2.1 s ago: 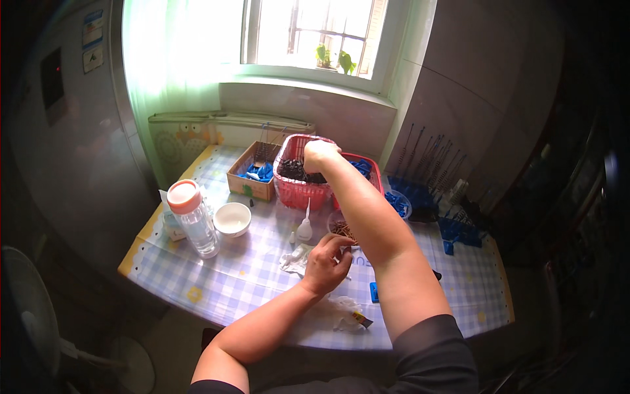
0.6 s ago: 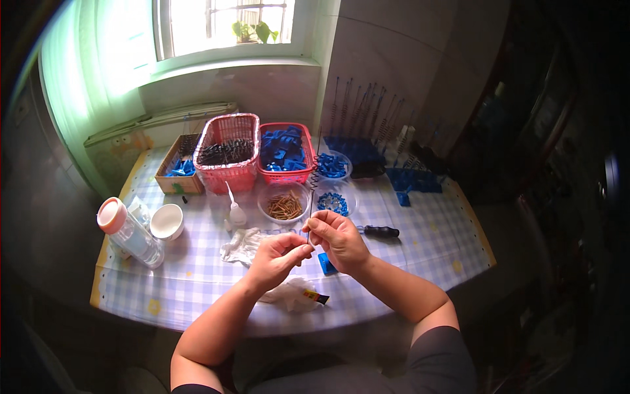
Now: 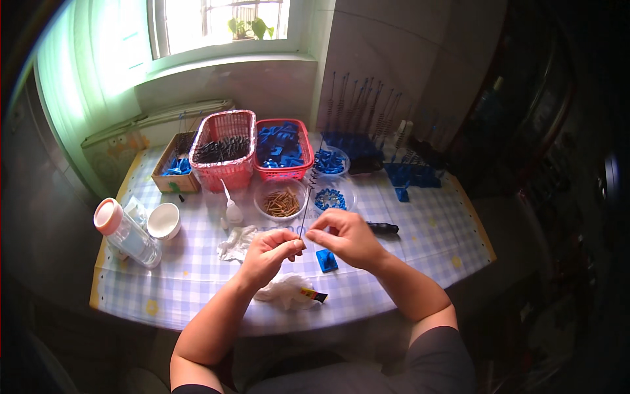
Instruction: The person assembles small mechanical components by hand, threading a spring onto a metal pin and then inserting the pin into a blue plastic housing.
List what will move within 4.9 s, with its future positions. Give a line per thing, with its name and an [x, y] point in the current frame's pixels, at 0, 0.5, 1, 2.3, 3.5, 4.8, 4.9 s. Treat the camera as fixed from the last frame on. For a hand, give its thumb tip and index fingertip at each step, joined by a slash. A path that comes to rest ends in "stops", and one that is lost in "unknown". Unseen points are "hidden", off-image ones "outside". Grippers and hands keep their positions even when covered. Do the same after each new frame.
black metal rod with coiled spring: [309, 192] [340, 197] [344, 244] [382, 244] stops
left hand: [298, 242]/[303, 246] [305, 258]/[307, 262] [300, 247]/[304, 263] [286, 225]/[286, 224] [293, 240]/[288, 242] [297, 233]/[293, 227] [297, 233]/[293, 227]
right hand: [309, 232]/[311, 236] [337, 228]/[339, 219] [354, 244]/[354, 242] [413, 228]/[414, 232] [343, 198]/[344, 196] [333, 199]/[332, 200] [333, 199]/[332, 200]

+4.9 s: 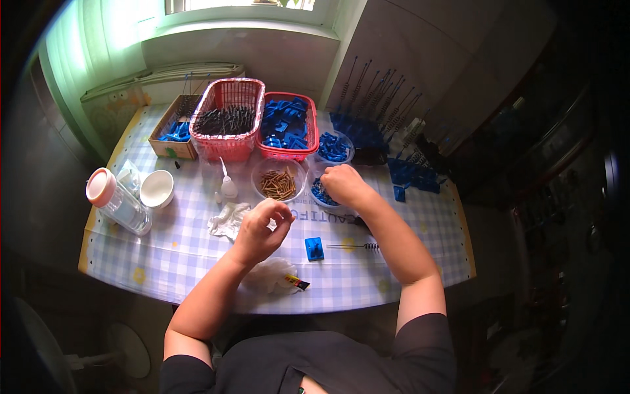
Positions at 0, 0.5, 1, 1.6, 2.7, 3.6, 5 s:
small blue plastic cap: hidden [318, 209] [305, 225] [306, 228] [278, 240] stops
yellow and black glue tube: [296, 282] [296, 282] [296, 282] [296, 282] [312, 264] [304, 234] [297, 234]
left hand: [290, 219]/[287, 213] [304, 230]/[300, 219] [302, 232]/[301, 225] [301, 235]/[303, 227] [275, 246]/[278, 239] stops
right hand: [330, 185]/[329, 185] [320, 213]/[319, 209] [308, 226]/[305, 223] [310, 232]/[310, 230] [315, 274]/[316, 267] [325, 237]/[317, 227] [322, 237]/[313, 224]

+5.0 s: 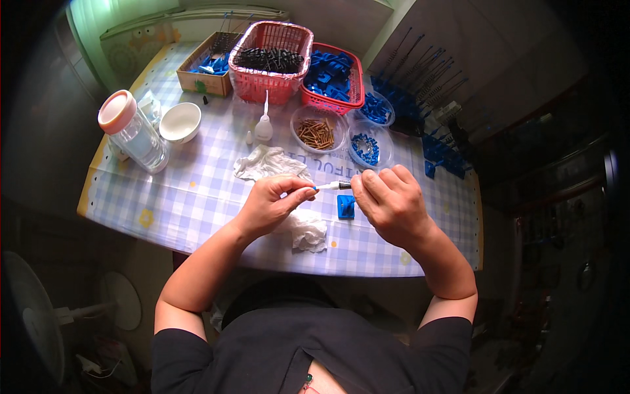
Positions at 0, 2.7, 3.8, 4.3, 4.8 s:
yellow and black glue tube: [344, 185] [342, 184] [337, 236] [323, 239] [324, 242]
right hand: [366, 195]/[359, 179] [363, 190]/[359, 182] [342, 245]/[340, 237] [336, 243]/[343, 234] [392, 216]/[393, 213]

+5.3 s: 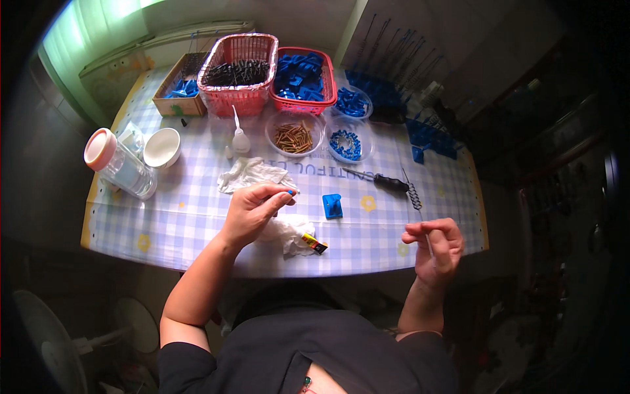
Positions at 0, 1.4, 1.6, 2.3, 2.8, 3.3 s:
black metal rod with coiled spring: [415, 200] [363, 138] [360, 140] [352, 142] [362, 143] [358, 144]
right hand: [436, 230]/[426, 222] [324, 165]/[323, 161] [318, 169]/[318, 163] [309, 175]/[310, 170] stops

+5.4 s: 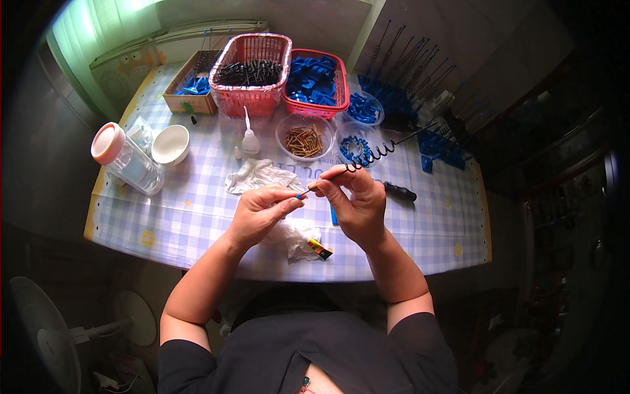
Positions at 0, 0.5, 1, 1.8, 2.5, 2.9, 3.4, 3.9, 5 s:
black metal rod with coiled spring: [369, 157] [361, 157] [374, 156] [366, 158] [359, 160] [363, 161] [369, 155] [359, 162] [356, 171]
small blue plastic cap: hidden [299, 197] [299, 197] [299, 197] [301, 199] [309, 200] [320, 188] [316, 190] [314, 190]

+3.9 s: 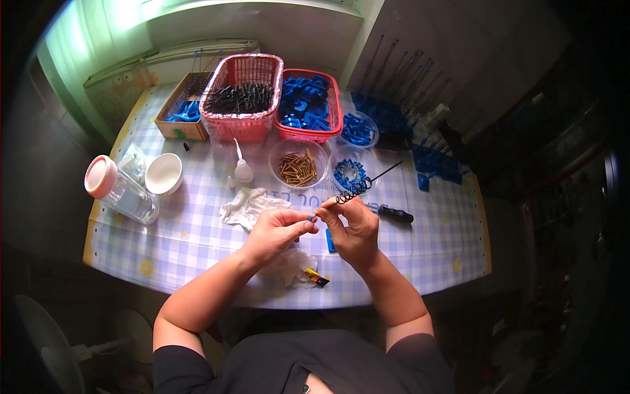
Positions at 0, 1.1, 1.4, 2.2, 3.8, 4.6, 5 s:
black metal rod with coiled spring: [353, 191] [351, 200] [351, 201] [349, 205] [346, 209] [358, 200] [358, 205]

